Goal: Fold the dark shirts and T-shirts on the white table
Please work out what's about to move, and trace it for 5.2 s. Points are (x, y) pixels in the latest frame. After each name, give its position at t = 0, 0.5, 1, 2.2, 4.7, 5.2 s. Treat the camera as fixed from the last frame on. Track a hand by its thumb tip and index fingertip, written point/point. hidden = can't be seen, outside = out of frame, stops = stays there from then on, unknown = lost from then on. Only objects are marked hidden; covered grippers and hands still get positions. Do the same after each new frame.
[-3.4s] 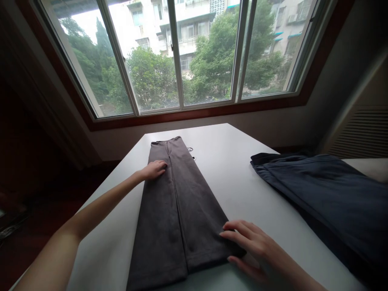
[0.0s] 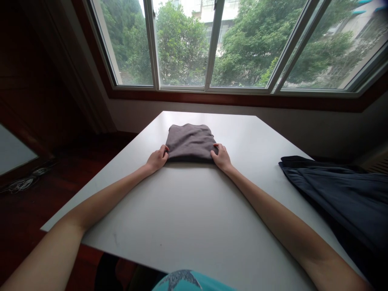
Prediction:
grey trousers: (190, 143) (190, 144) (191, 144) (190, 145) outside outside
left hand: (166, 154)/(168, 151) (166, 153)/(169, 151) (166, 154)/(169, 150) (166, 151)/(167, 148) outside unknown

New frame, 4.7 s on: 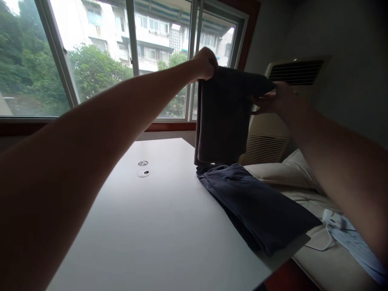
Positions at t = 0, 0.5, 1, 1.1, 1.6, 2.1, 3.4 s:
grey trousers: (226, 113) (252, 156) (209, 180) (197, 187) stops
left hand: (205, 79)/(216, 72) (253, 118)/(260, 117) unknown
right hand: (267, 96)/(271, 117) (300, 130)/(282, 139) (240, 161)/(245, 170) (204, 166)/(204, 171) outside outside unknown

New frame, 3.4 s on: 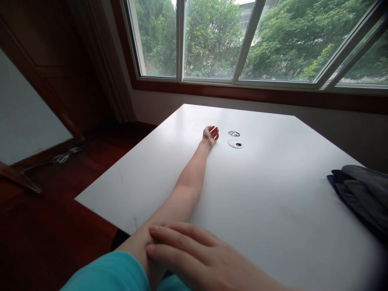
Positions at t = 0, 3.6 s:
grey trousers: (369, 186) outside
folded navy clothes: (355, 206) outside
left hand: (212, 127)/(214, 127) outside

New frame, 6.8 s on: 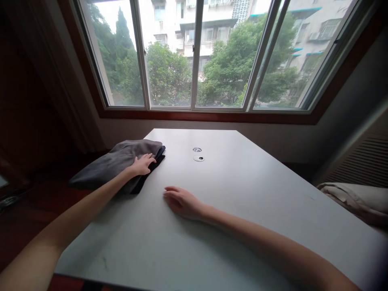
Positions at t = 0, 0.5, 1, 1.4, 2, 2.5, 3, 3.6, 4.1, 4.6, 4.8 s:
left hand: (146, 170)/(155, 164) (178, 179)/(179, 173) (200, 192)/(204, 186) stops
right hand: (170, 202)/(161, 197) (209, 186)/(205, 179) (208, 187)/(204, 177) (208, 187)/(203, 181) stops

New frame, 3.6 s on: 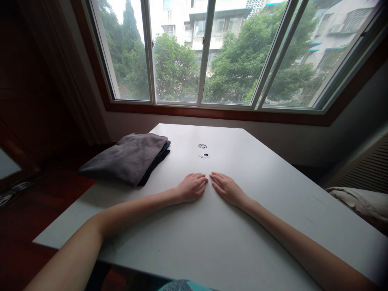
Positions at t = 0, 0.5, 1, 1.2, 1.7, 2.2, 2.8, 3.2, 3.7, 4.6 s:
grey trousers: (129, 158) (129, 158) (129, 158) (129, 158) (129, 158) (128, 157) (125, 156) (163, 160) (178, 169) (176, 170)
left hand: (205, 188)/(209, 183) (205, 188)/(209, 183) (205, 188)/(209, 183) (205, 188)/(209, 183) (205, 188)/(209, 183) (170, 155)/(166, 146) (160, 146)/(159, 147) (204, 184)/(204, 182) (180, 155)/(178, 151) (152, 155)/(150, 149)

